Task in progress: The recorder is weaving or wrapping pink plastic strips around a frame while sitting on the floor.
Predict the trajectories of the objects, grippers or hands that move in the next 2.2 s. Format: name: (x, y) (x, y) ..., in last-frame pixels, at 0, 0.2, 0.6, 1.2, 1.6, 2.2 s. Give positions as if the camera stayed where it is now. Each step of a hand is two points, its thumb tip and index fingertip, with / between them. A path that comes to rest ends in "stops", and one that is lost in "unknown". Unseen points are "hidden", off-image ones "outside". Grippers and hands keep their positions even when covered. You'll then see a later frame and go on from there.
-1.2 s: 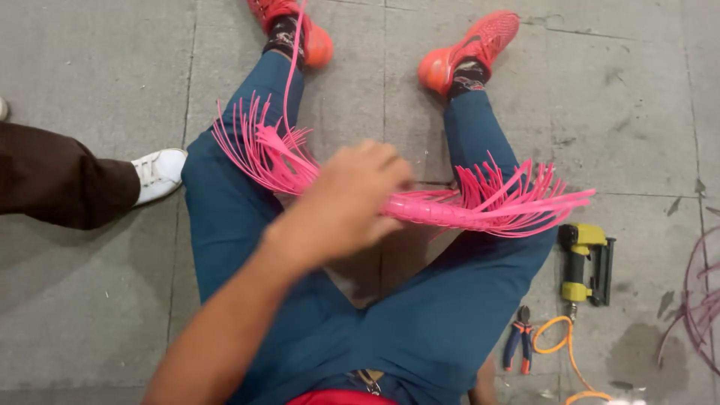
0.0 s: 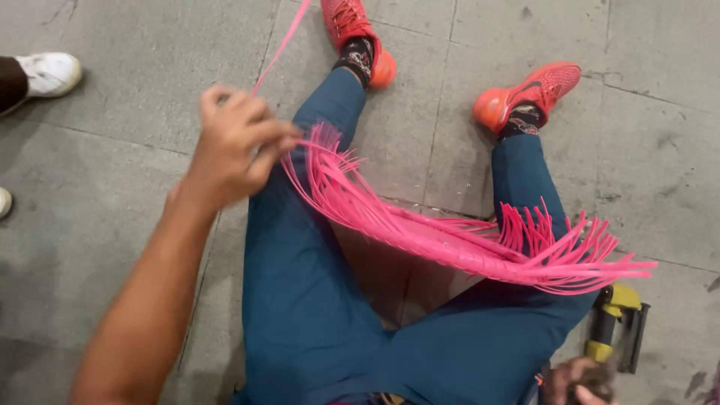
long pink plastic strip: (268, 70) (291, 116) (312, 150) (307, 147) stops
green-handled snips with blue-handled awl: (594, 380) (473, 359) (347, 304) (328, 311) (326, 311) (366, 299)
left hand: (296, 147)/(292, 142) (300, 187)/(295, 193) (309, 234)/(314, 245) (303, 253)/(312, 270) (303, 256)/(314, 273) (310, 257)/(315, 260)
right hand: (579, 390)/(562, 365) (470, 380)/(453, 359) (352, 277)/(321, 280) (345, 274)/(299, 285) (346, 276)/(300, 290) (357, 298)/(340, 316)

